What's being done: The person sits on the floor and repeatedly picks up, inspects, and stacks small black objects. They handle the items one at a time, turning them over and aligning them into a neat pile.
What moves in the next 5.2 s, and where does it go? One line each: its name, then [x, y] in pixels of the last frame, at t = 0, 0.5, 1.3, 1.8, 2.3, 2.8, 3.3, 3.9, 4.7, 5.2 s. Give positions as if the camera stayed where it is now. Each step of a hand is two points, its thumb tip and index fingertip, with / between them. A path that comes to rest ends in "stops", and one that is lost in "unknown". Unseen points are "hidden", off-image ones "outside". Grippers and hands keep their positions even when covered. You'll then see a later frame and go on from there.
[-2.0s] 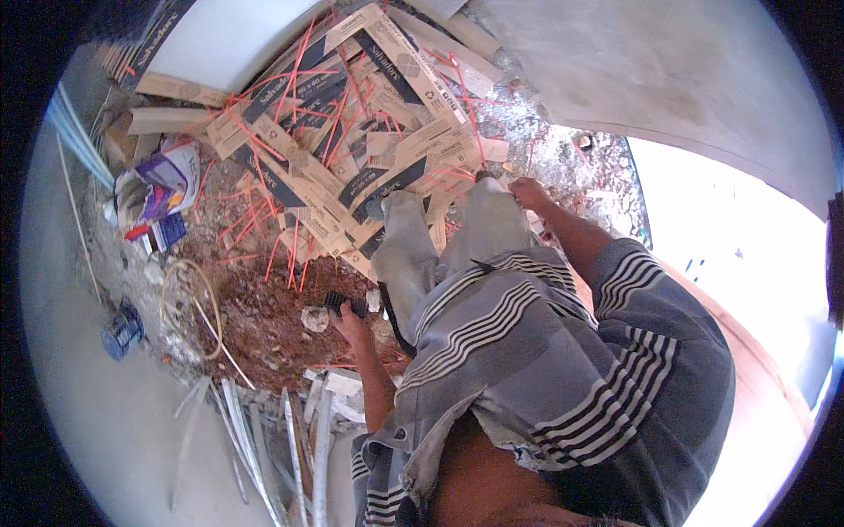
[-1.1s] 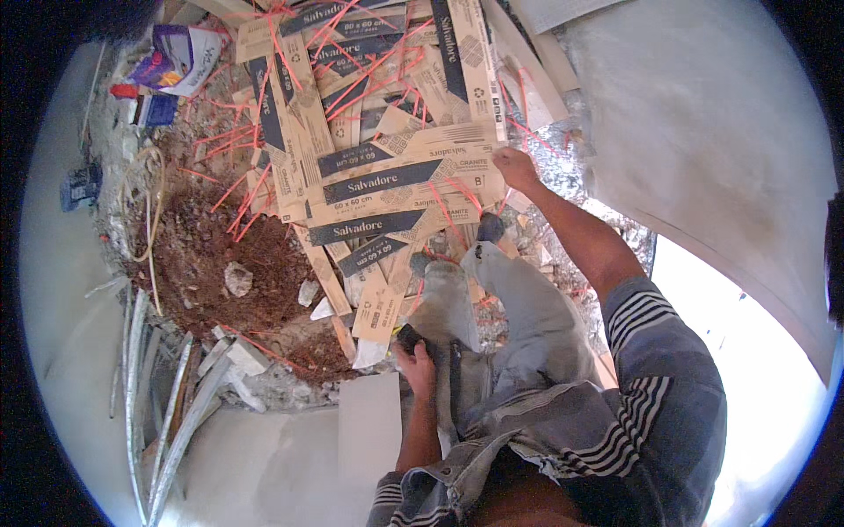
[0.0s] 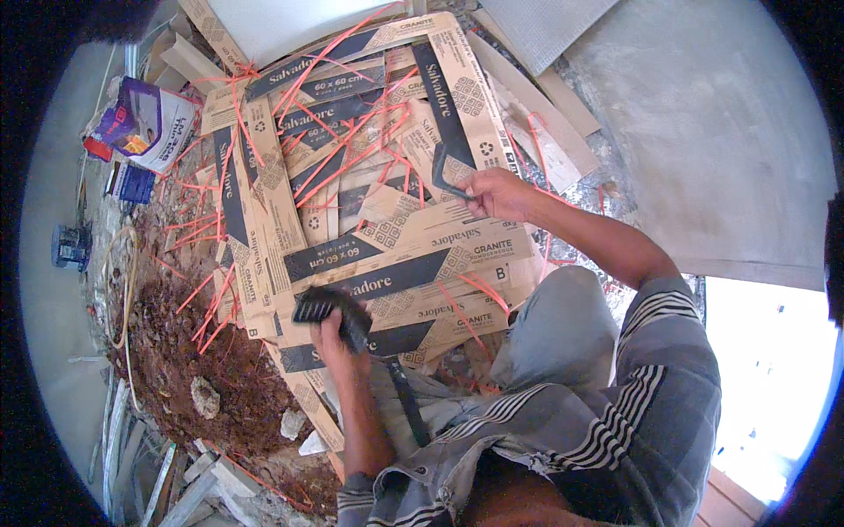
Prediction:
stack of black plastic corner protectors: [335, 312] [399, 245] [358, 253] [308, 290] [184, 503] hidden hidden hidden outside outside
bunch of cardboard tile box frames: [369, 184] [369, 184] [389, 193] [383, 164] [250, 227] [243, 395] [399, 473] [424, 435] [399, 429] [399, 429]
black plastic corner protector: [443, 175] [474, 187] hidden hidden hidden hidden hidden hidden hidden hidden
left hand: [338, 314]/[329, 297] [400, 247]/[400, 230] [358, 254]/[365, 235] [304, 292]/[307, 259] [174, 514]/[175, 453] unknown
right hand: [471, 193]/[457, 192] [502, 215]/[491, 200] [487, 171]/[499, 168] [434, 224]/[444, 195] [358, 428]/[373, 352] outside outside [542, 384]/[542, 357] [635, 357]/[632, 350] [589, 367]/[579, 368]

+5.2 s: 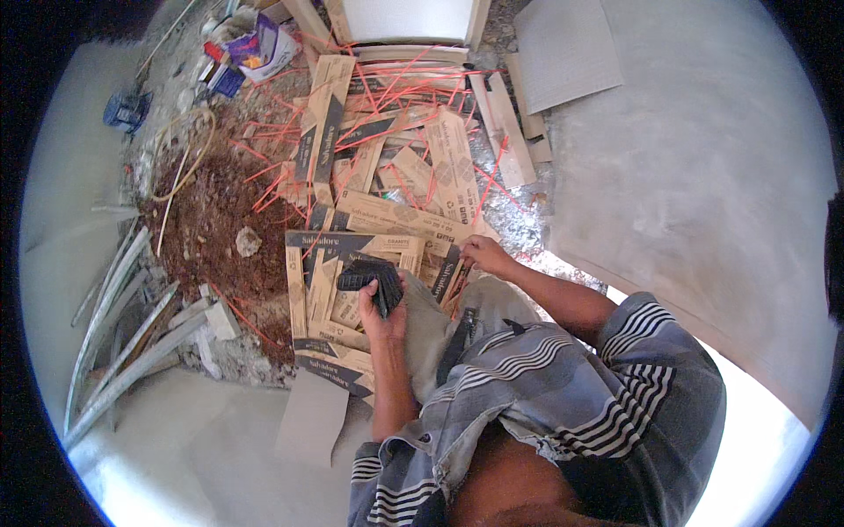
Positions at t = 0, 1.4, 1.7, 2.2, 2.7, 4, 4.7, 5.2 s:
stack of black plastic corner protectors: [372, 281] [307, 189] [301, 170] [327, 139] [351, 131] [342, 126] [352, 130] [353, 129]
black plastic corner protector: hidden [347, 161] [345, 153] [356, 107] [376, 108] [370, 123] [353, 119] hidden
left hand: [372, 283]/[376, 263] [304, 189]/[304, 184] [299, 169]/[296, 163] [328, 138]/[327, 133] [352, 129]/[351, 125] [343, 128]/[341, 121] [353, 130]/[354, 124] [354, 129]/[353, 125]
right hand: [463, 246]/[462, 251] [360, 164]/[360, 161] [354, 154]/[354, 153] [366, 105]/[364, 108] [387, 117]/[389, 113] [377, 119]/[378, 112] [360, 127]/[364, 125] [450, 99]/[452, 95]

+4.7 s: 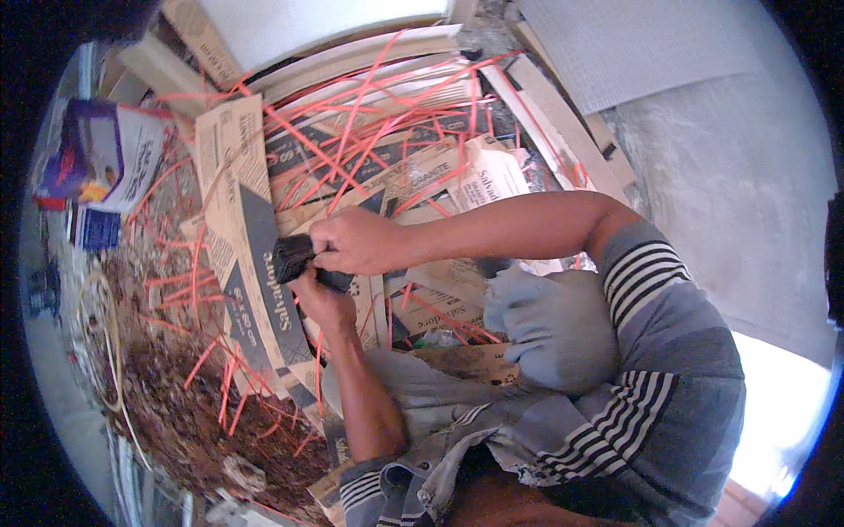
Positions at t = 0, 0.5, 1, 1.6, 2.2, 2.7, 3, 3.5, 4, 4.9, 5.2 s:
stack of black plastic corner protectors: [306, 261] [307, 253] [343, 220] [424, 150] [463, 109] [434, 125] [422, 159] [429, 151] [409, 142] [460, 116] [472, 109]
black plastic corner protector: hidden hidden [506, 129] [525, 107] [464, 112] hidden hidden hidden hidden hidden hidden
black plastic corner protector: hidden hidden hidden hidden hidden hidden hidden hidden [480, 81] [489, 109] [488, 108]
left hand: [309, 261]/[304, 245] [311, 255]/[303, 243] [343, 221]/[333, 204] [422, 149]/[411, 133] [462, 119]/[438, 89] [433, 129]/[418, 109] [420, 163]/[412, 149] [430, 154]/[424, 143] [412, 142]/[402, 128] [462, 121]/[438, 86] [467, 128]/[441, 77]
right hand: [323, 260]/[330, 249] [472, 121]/[470, 112] [532, 132]/[535, 125] [529, 108]/[521, 104] [471, 112]/[473, 114] [455, 130]/[451, 110] [462, 76]/[458, 57] [461, 69]/[446, 72] [488, 82]/[492, 82] [492, 112]/[489, 98] [488, 117]/[495, 102]

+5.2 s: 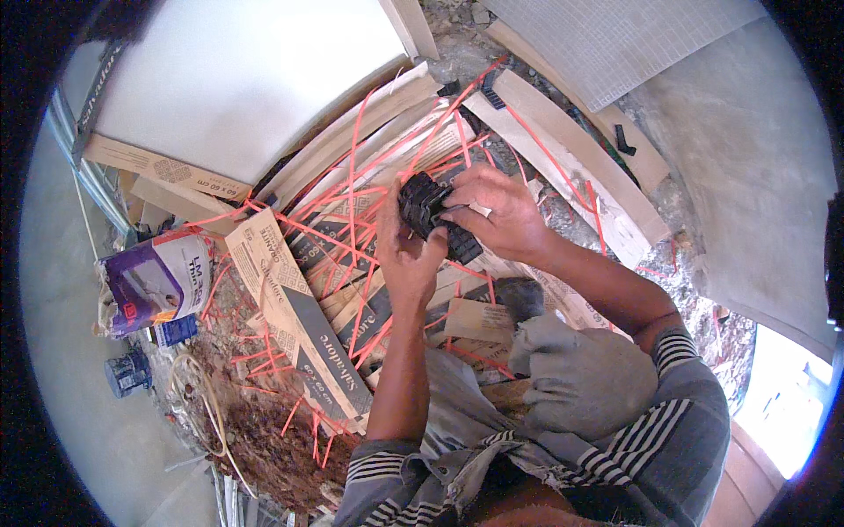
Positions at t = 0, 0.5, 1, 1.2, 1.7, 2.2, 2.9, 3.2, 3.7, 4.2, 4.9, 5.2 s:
stack of black plastic corner protectors: [433, 212] [407, 227] [404, 237] [396, 245] [397, 252] [388, 237] [400, 215] [400, 207] [382, 221] [386, 242] [396, 248] [382, 249]
black plastic corner protector: [448, 88] [448, 88] [448, 88] [448, 88] [448, 88] [466, 63] [417, 194] [410, 197] hidden hidden hidden hidden
left hand: [437, 230]/[397, 180] [420, 234]/[401, 195] [402, 245]/[387, 215] [402, 250]/[374, 225] [394, 254]/[385, 239] [387, 238]/[378, 222] [399, 220]/[370, 200] [411, 218]/[370, 190] [385, 231]/[373, 199] [389, 247]/[378, 214] [405, 258]/[368, 229] [381, 256]/[373, 237]
right hand: [450, 219]/[450, 204] [433, 242]/[431, 196] [428, 245]/[415, 197] [427, 253]/[409, 204] [467, 85]/[471, 87] [485, 71]/[486, 64] [430, 187]/[429, 179] [426, 200]/[430, 185] [400, 230]/[390, 187] [398, 258]/[386, 207] [410, 268]/[381, 210] [454, 149]/[456, 139]

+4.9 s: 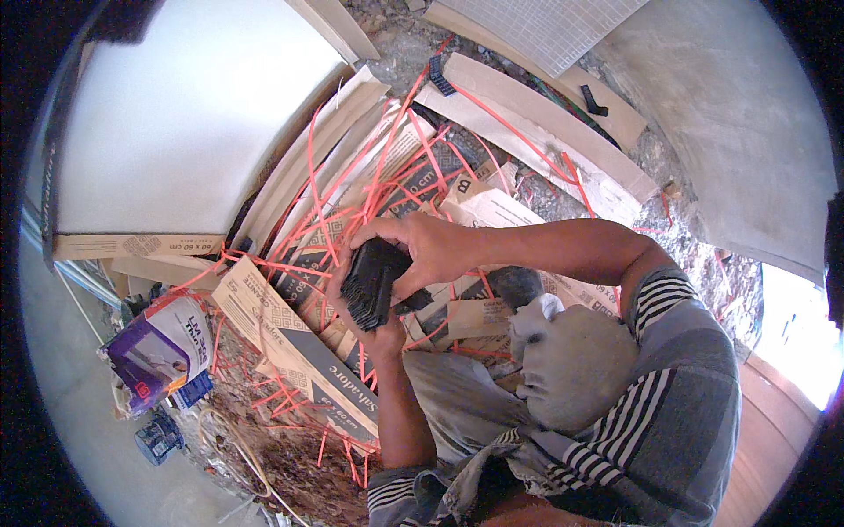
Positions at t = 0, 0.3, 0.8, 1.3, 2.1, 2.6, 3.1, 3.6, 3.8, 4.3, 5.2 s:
stack of black plastic corner protectors: [376, 278] [364, 276] [351, 273] [355, 257] [352, 250] [345, 266] [354, 273] [373, 270] [380, 267] [374, 280] [376, 266]
black plastic corner protector: [425, 112] [425, 112] [426, 108] [389, 152] [349, 255] hidden hidden hidden hidden hidden hidden
black plastic corner protector: [439, 76] [439, 76] [439, 76] [439, 76] [439, 76] [439, 76] [439, 76] [439, 76] [439, 76] [439, 76] [424, 57]
left hand: [387, 286]/[343, 264] [365, 284]/[353, 265] [337, 291]/[348, 252] [354, 267]/[338, 242] [353, 264]/[322, 244] [359, 264]/[312, 258] [360, 284]/[329, 264] [384, 286]/[377, 276] [388, 282]/[360, 265] [377, 292]/[345, 271] [376, 268]/[362, 255]
right hand: [395, 296]/[351, 244] [414, 152]/[415, 140] [430, 116]/[446, 119] [428, 158]/[439, 170] [392, 242]/[413, 242] [394, 278]/[412, 266] [366, 188]/[357, 111] [371, 213]/[369, 183] [384, 272]/[368, 254] [377, 283]/[362, 278] [423, 68]/[436, 63]

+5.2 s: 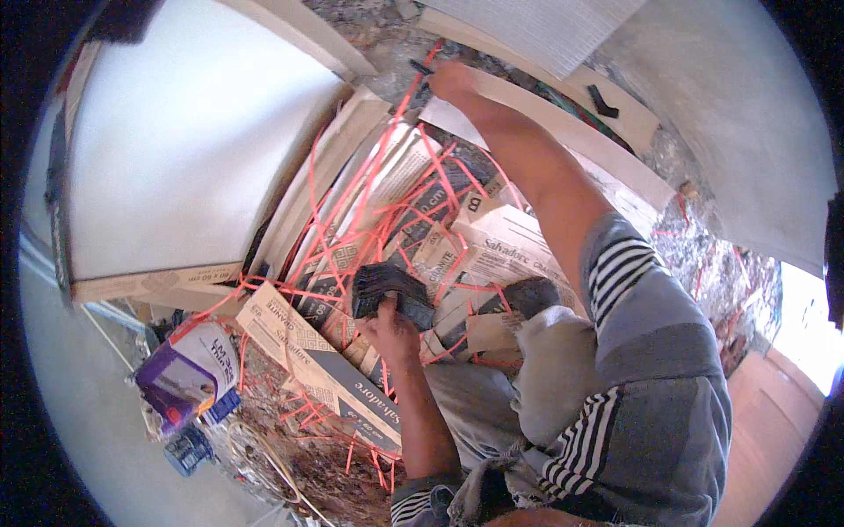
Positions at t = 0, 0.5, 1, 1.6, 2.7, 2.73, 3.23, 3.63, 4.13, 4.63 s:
stack of black plastic corner protectors: [392, 291] [382, 258] [374, 259] [381, 265] [375, 283] [377, 283] [421, 270] [431, 276] [433, 273] [427, 276]
black plastic corner protector: [422, 71] [401, 240] [383, 295] [367, 309] hidden hidden hidden hidden hidden hidden
left hand: [392, 293]/[377, 280] [383, 256]/[365, 249] [393, 277]/[349, 252] [392, 283]/[344, 258] [405, 310]/[342, 273] [410, 319]/[346, 270] [436, 289]/[394, 266] [448, 288]/[414, 274] [449, 285]/[417, 273] [442, 282]/[415, 271]
right hand: [423, 79]/[437, 72] [417, 205]/[416, 206] [401, 250]/[399, 243] [395, 267]/[390, 248] [405, 284]/[373, 236] [408, 281]/[375, 232] [444, 281]/[414, 246] [450, 283]/[425, 257] [447, 278]/[429, 258] [428, 269]/[417, 251]

